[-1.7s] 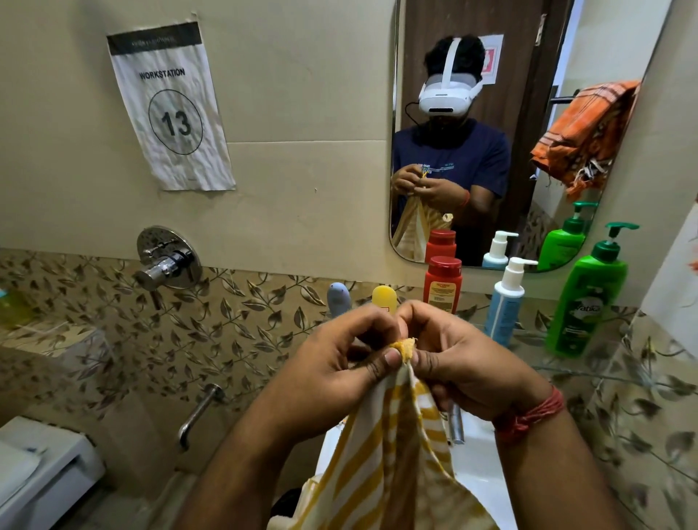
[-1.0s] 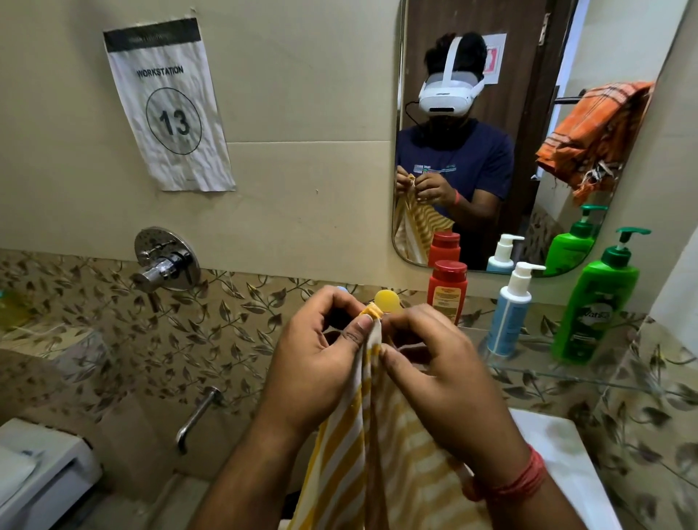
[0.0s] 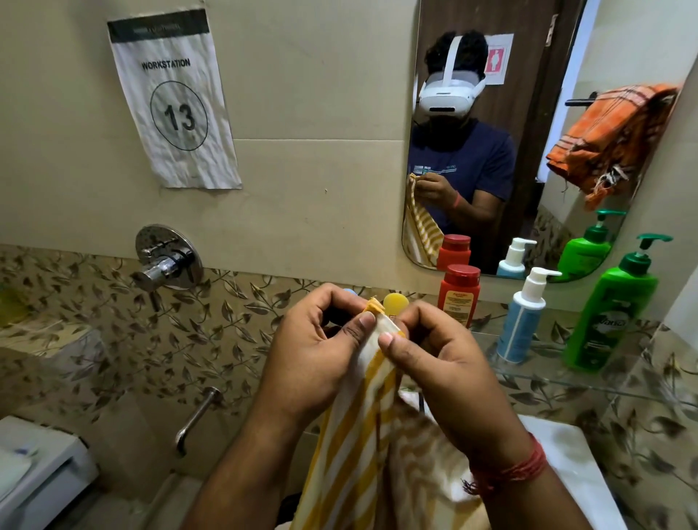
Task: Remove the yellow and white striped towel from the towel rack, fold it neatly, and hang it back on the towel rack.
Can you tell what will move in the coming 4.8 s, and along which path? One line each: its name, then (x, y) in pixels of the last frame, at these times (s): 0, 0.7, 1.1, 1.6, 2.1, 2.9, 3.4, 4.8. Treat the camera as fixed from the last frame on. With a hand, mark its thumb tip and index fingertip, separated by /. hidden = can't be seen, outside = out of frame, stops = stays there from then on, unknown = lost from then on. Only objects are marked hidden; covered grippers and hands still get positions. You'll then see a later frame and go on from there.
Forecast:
yellow and white striped towel: (371, 448) (343, 419) (324, 420) (271, 407) (196, 450) outside outside outside
left hand: (370, 316)/(371, 313) (280, 265)/(273, 264) (275, 260)/(266, 257) (135, 229)/(115, 238) (41, 281)/(12, 287) (94, 320)/(68, 329) (144, 310)/(117, 321) (253, 346)/(278, 343)
right hand: (382, 336)/(395, 349) (353, 371)/(347, 370) (329, 383)/(321, 387) (320, 432)/(324, 439) (262, 456)/(288, 477) outside outside (409, 460)/(386, 452)

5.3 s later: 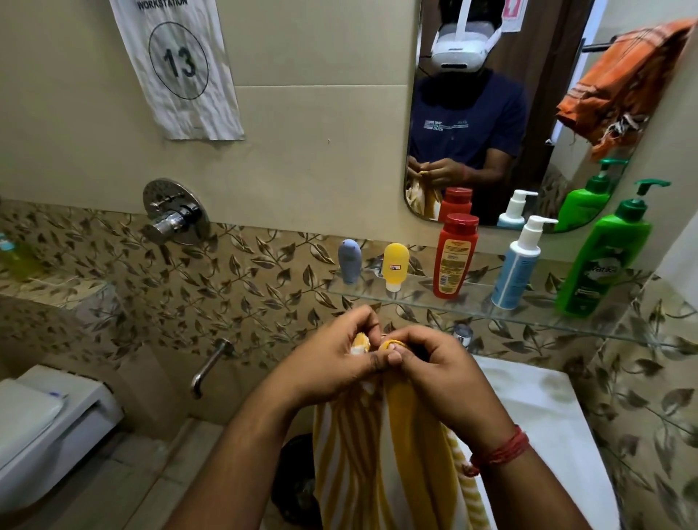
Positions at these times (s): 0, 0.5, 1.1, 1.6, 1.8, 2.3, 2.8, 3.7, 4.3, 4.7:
yellow and white striped towel: (384, 454) (384, 424) (339, 393) (319, 388) (314, 387) (311, 392) (301, 391) (328, 394) (350, 402) (347, 411)
left hand: (406, 355)/(381, 344) (396, 318)/(388, 326) (302, 242)/(307, 252) (205, 222)/(214, 227) (190, 227)/(199, 231) (170, 226)/(182, 226) (264, 223)/(277, 228) (169, 236)/(179, 240) (185, 246)/(193, 248) (179, 250)/(189, 254)
right hand: (389, 345)/(377, 346) (402, 353)/(412, 375) (385, 409)/(400, 415) (413, 403)/(420, 414) (422, 406)/(420, 417) (442, 345)/(452, 354) (312, 311)/(309, 294) (471, 397)/(467, 388) (530, 369)/(529, 362) (528, 388)/(499, 393)

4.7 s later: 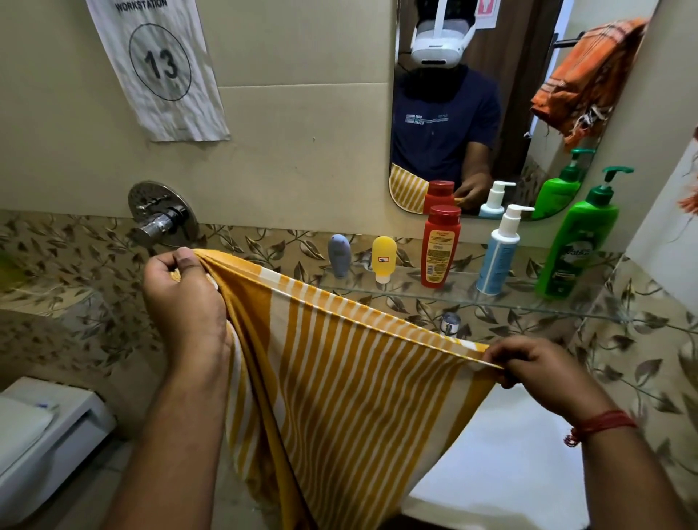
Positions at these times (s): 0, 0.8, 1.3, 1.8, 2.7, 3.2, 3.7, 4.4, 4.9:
yellow and white striped towel: (344, 393) (412, 458) (418, 455) (381, 421) (393, 379) (392, 369) (358, 343) (356, 351) (352, 360)
left hand: (174, 247)/(184, 251) (302, 263)/(298, 267) (358, 255)/(387, 265) (388, 300)/(392, 274) (400, 286)/(401, 282) (379, 267)/(383, 269) (269, 228)/(270, 219) (240, 246)/(240, 235) (249, 239)/(248, 228)
right hand: (511, 364)/(485, 370) (555, 377)/(542, 373) (388, 341)/(382, 334) (399, 326)/(403, 326) (397, 287)/(412, 273) (380, 284)/(396, 267) (398, 360)/(428, 363) (450, 358)/(476, 362) (436, 366)/(446, 379)

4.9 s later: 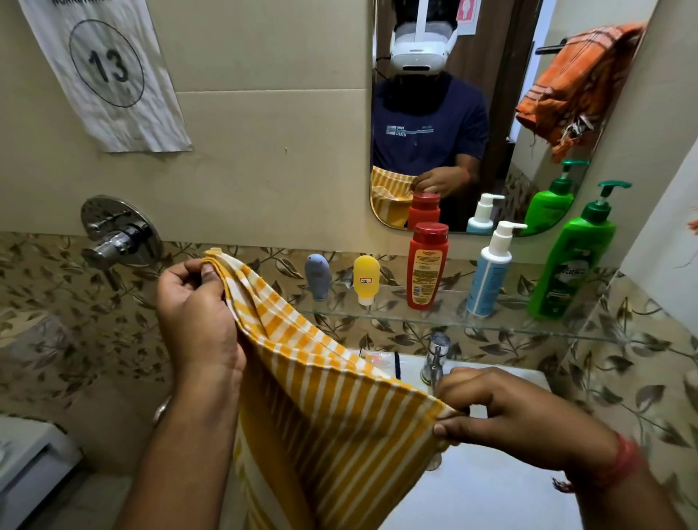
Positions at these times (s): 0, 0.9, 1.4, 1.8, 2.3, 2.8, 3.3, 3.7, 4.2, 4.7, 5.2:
yellow and white striped towel: (327, 421) (309, 403) (306, 397) (299, 410) (302, 403) (352, 420) (400, 427) (430, 451) (424, 501) outside outside
left hand: (205, 271)/(202, 260) (209, 265)/(206, 251) (184, 268)/(177, 255) (200, 261)/(195, 250) (170, 266)/(163, 252) (163, 286)/(154, 274) (218, 300)/(214, 292) (234, 326)/(246, 324) (265, 333)/(282, 319) (414, 384)/(448, 364) (444, 424)/(464, 374)
right hand: (427, 426)/(439, 439) (405, 426)/(402, 440) (432, 420)/(433, 428) (400, 470)/(388, 487) (418, 413)/(430, 415) (492, 381)/(502, 375) (575, 347)/(573, 318) (643, 336)/(662, 340) (636, 389)/(610, 368) (467, 405)/(476, 395) (428, 399)/(445, 321)

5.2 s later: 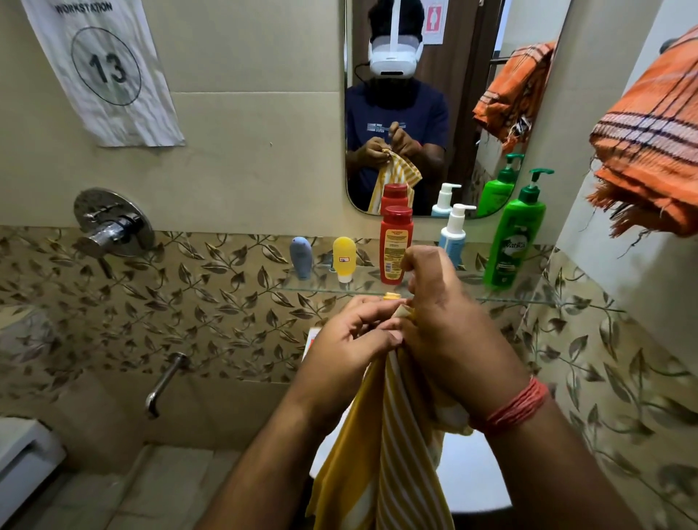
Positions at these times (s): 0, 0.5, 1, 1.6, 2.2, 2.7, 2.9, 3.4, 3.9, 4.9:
yellow and white striped towel: (387, 437) (373, 393) (386, 355) (393, 336) (374, 331) (375, 355) (374, 355) (378, 372) (395, 358) (390, 375)
left hand: (397, 333)/(412, 301) (348, 283)/(360, 279) (339, 251)/(351, 247) (342, 232)/(353, 232) (320, 224)/(329, 221) (320, 237)/(331, 233) (319, 234)/(330, 231) (317, 235)/(327, 234) (297, 196)/(308, 194) (320, 226)/(330, 224)
right hand: (386, 319)/(394, 257) (393, 348)/(400, 316) (434, 305)/(439, 304) (416, 254)/(419, 251) (420, 221)/(420, 217) (429, 248)/(427, 249) (431, 243)/(432, 241) (440, 280)/(429, 251) (465, 223)/(470, 194) (467, 260)/(462, 235)

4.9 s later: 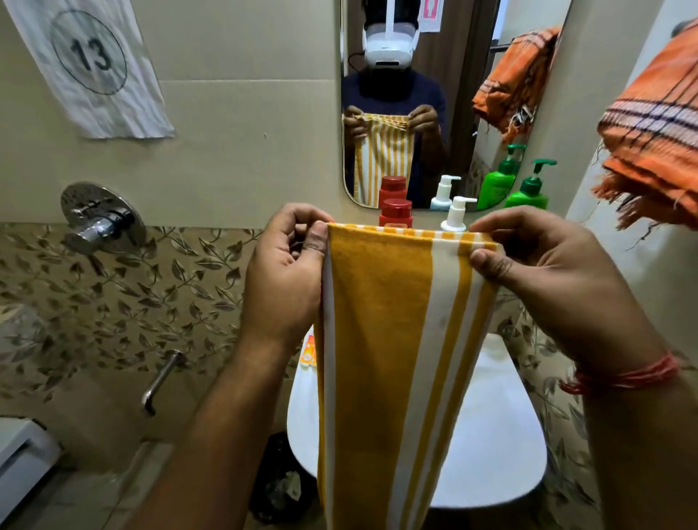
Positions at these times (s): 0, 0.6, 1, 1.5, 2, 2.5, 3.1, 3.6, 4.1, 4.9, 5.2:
yellow and white striped towel: (393, 377) (423, 364) (414, 344) (400, 335) (386, 324) (372, 314) (398, 352) (382, 346) (408, 360) (390, 395) (407, 377)
left hand: (317, 221)/(327, 219) (384, 257)/(375, 254) (427, 193)/(425, 198) unknown
right hand: (472, 256)/(467, 229) (469, 245)/(469, 218) (437, 344)/(429, 314) unknown

